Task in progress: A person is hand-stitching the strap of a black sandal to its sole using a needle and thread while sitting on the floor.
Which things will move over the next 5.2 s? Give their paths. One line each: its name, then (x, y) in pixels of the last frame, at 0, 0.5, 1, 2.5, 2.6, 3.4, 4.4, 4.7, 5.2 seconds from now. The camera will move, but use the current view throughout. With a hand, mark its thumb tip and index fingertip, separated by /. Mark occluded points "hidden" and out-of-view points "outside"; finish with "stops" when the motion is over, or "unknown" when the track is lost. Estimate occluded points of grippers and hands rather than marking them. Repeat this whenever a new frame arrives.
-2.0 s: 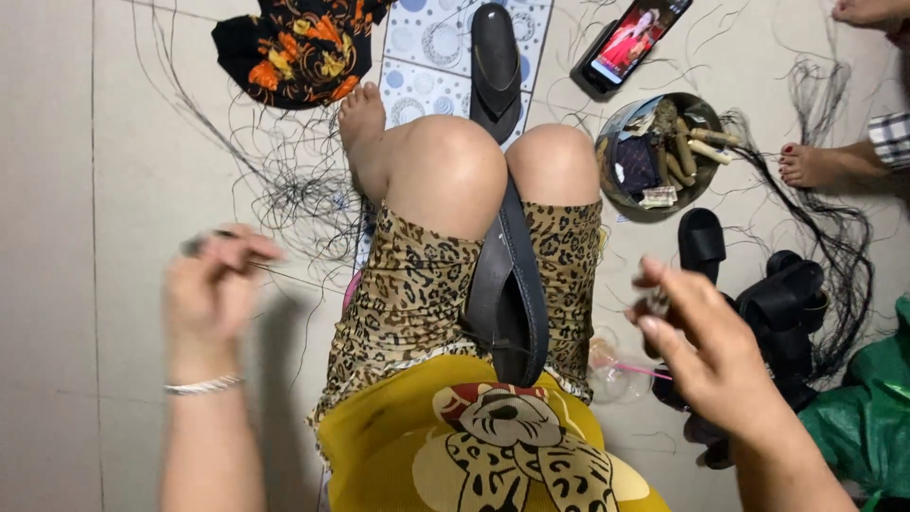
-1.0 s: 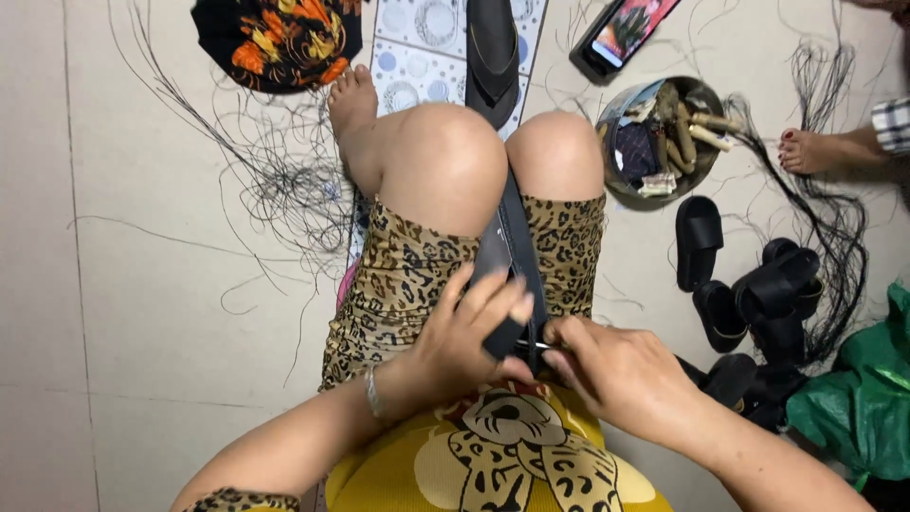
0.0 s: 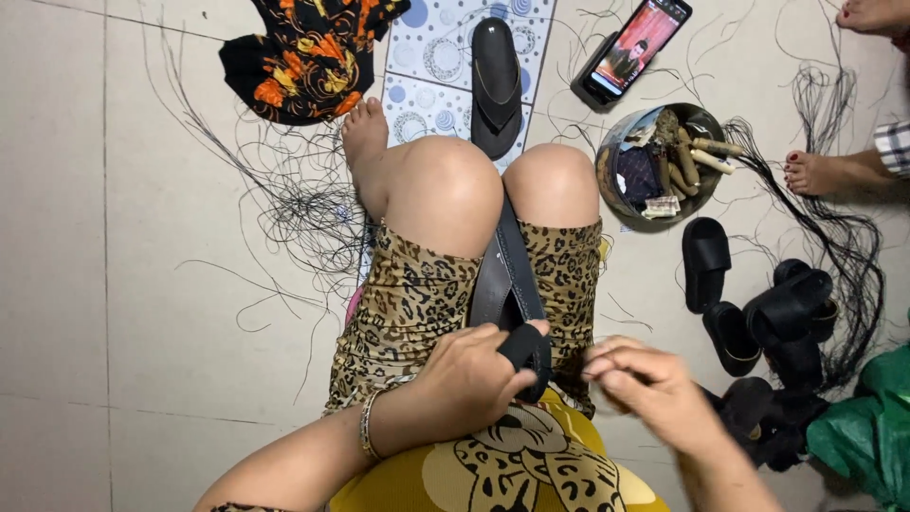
stitching awl with wooden handle: hidden hidden hidden (583, 353) (587, 351) (555, 356) (609, 333) (625, 326) (630, 333)
black sewing thread: (569, 375) (536, 367) (590, 338) hidden hidden (504, 363) (548, 352) (561, 349) (491, 354)
left hand: (525, 372)/(528, 345) (516, 371)/(535, 358) (422, 349)/(427, 358) (537, 383)/(523, 295) (542, 377)/(527, 292) (494, 407)/(484, 420) (521, 376)/(504, 343) (511, 370)/(516, 306) (373, 303)/(380, 306)
right hand: (609, 379)/(592, 370) (546, 368)/(538, 355) (762, 298)/(768, 266) (607, 375)/(560, 346) (612, 380)/(563, 339) (567, 372)/(559, 335) (634, 367)/(619, 338) (600, 343)/(590, 344) (624, 344)/(609, 300)

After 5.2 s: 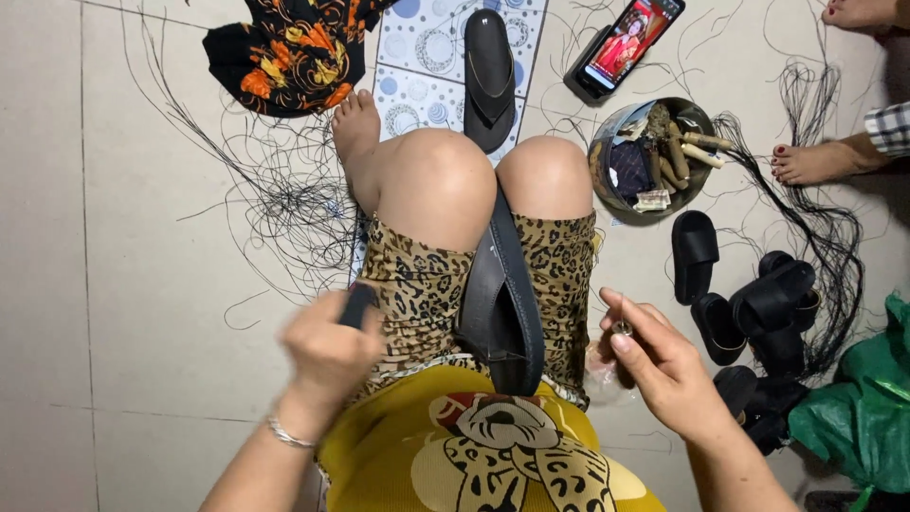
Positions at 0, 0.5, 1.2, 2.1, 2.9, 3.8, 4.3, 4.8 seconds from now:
stitching awl with wooden handle: (621, 331) (569, 352) hidden hidden hidden hidden (641, 312) (625, 353)
black sewing thread: (483, 351) (510, 359) hidden hidden (502, 360) (415, 328) (552, 350) (243, 336)
left hand: (363, 297)/(371, 301) (496, 355)/(458, 267) (538, 382)/(523, 298) (503, 365)/(506, 352) (476, 361)/(469, 329) (248, 250)/(286, 262) (385, 221)/(402, 226) (86, 321)/(105, 332)
right hand: (615, 342)/(602, 298) (601, 378)/(549, 348) (559, 376)/(563, 350) (639, 390)/(610, 344) (554, 385)/(529, 369) (573, 388)/(571, 393) (625, 296)/(610, 341) (578, 330)/(576, 305)

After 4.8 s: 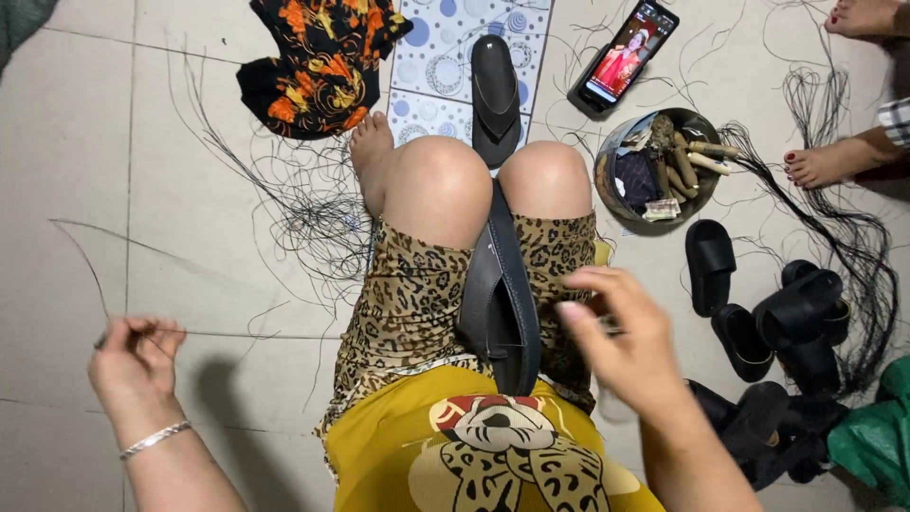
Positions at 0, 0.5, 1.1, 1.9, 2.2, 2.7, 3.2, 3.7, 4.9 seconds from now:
black flip-flop sandal with stitched sole: (500, 292) (482, 285) (487, 299) (489, 300) (484, 298) (497, 303) (499, 307) (493, 301) (504, 311)
stitching awl with wooden handle: (611, 326) hidden hidden hidden hidden (555, 369) (553, 373) hidden hidden
left hand: (126, 315)/(142, 326) (284, 293)/(261, 283) (350, 307)/(336, 299) (505, 409)/(493, 304) (509, 413)/(493, 307) (511, 409)/(502, 304) (517, 408)/(503, 306) (520, 394)/(501, 306) (508, 385)/(501, 397)
right hand: (566, 305)/(562, 281) (507, 318)/(504, 268) (513, 329)/(507, 286) (504, 357)/(506, 316) (508, 365)/(510, 322) (576, 392)/(541, 359) (575, 397)/(539, 371) (547, 385)/(548, 363) (567, 408)/(556, 356)

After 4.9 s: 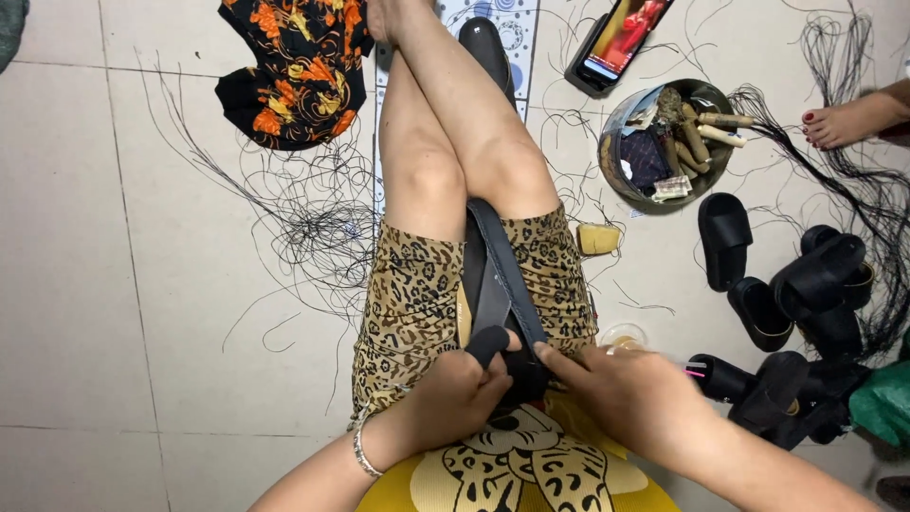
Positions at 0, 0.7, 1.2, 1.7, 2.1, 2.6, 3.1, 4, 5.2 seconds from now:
black flip-flop sandal with stitched sole: (498, 302) (488, 294) (485, 290) (485, 290) (485, 290) (485, 290) (485, 290) (491, 276) (494, 287)
stitching awl with wooden handle: hidden hidden hidden hidden hidden (594, 319) (559, 337) (534, 339) hidden
black sewing thread: hidden hidden hidden (572, 329) (403, 319) (396, 332) (392, 339) hidden hidden
left hand: (503, 380)/(497, 392) (491, 335)/(504, 325) (486, 364)/(494, 338) (424, 361)/(441, 365) (285, 243)/(303, 255) (480, 380)/(489, 367) (283, 313)/(275, 312) (522, 366)/(498, 286) (513, 360)/(497, 356)
right hand: (569, 397)/(554, 345) (558, 348)/(571, 379) (546, 347)/(538, 346) (672, 288)/(677, 268) (578, 380)/(564, 394) (557, 334)/(549, 325) (575, 356)/(536, 333) (540, 354)/(551, 335) (580, 351)/(566, 353)

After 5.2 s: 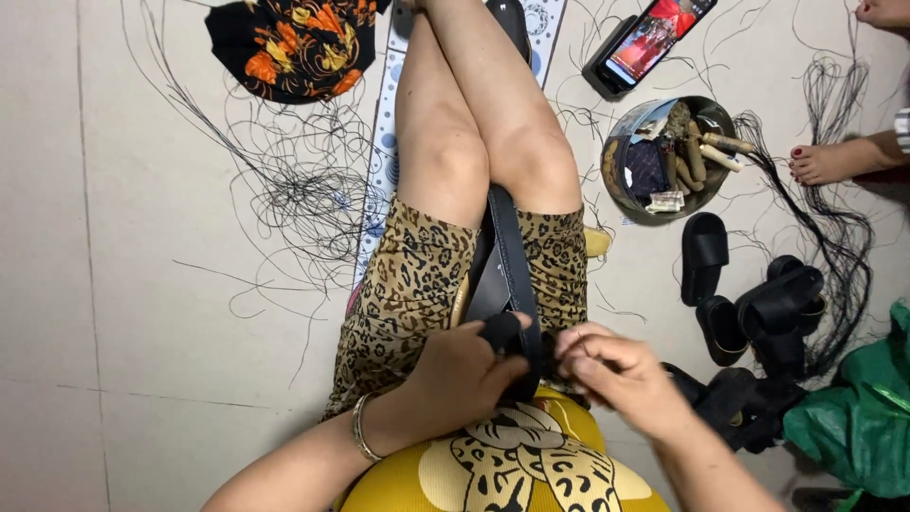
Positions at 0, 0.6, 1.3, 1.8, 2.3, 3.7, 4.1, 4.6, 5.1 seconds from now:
stitching awl with wooden handle: hidden hidden hidden (610, 304) (574, 335) (546, 354) (573, 379) (608, 413) hidden
black sewing thread: hidden hidden hidden (540, 343) (359, 312) (512, 347) (532, 352) (557, 358) (639, 262)
left hand: (518, 366)/(498, 359) (515, 367)/(529, 356) (403, 299)/(418, 314) (392, 234)/(415, 248) (237, 270)/(219, 275) (506, 360)/(509, 357) (516, 368)/(527, 340) (503, 342)/(504, 350) (449, 324)/(462, 325)
right hand: (581, 362)/(565, 362) (533, 368)/(519, 361) (565, 372)/(556, 368) (601, 290)/(593, 337) (591, 356)/(555, 325) (556, 364)/(556, 341) (648, 388)/(614, 353) (574, 386)/(593, 414) (730, 254)/(736, 251)

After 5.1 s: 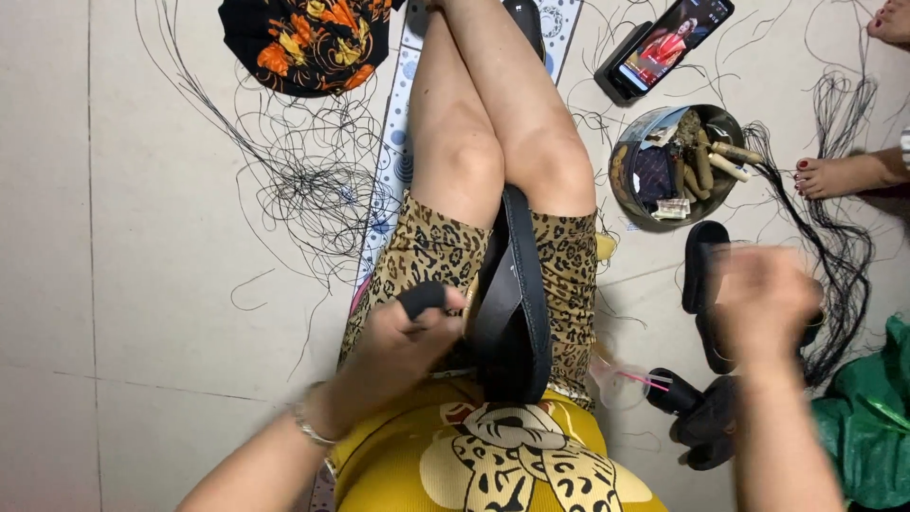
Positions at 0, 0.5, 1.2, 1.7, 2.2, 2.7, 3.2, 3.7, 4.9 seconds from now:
stitching awl with wooden handle: hidden hidden (636, 344) (578, 340) (586, 342) (553, 350) (550, 349) hidden hidden
black sewing thread: (647, 273) hidden hidden (469, 330) (486, 334) (504, 339) (524, 344) hidden (516, 342)
left hand: (458, 327)/(470, 329) (410, 276)/(430, 298) (535, 371)/(537, 333) (328, 251)/(317, 235) (544, 371)/(526, 275) (515, 357)/(504, 359) (514, 358)/(508, 361) (534, 360)/(511, 354) (496, 330)/(504, 304)
right hand: (732, 268)/(739, 265) (569, 352)/(560, 339) (597, 326)/(598, 348) (594, 357)/(560, 333) (607, 362)/(567, 329) (560, 359)/(569, 346) (566, 362)/(564, 335) (596, 359)/(582, 352) (554, 372)/(530, 358)

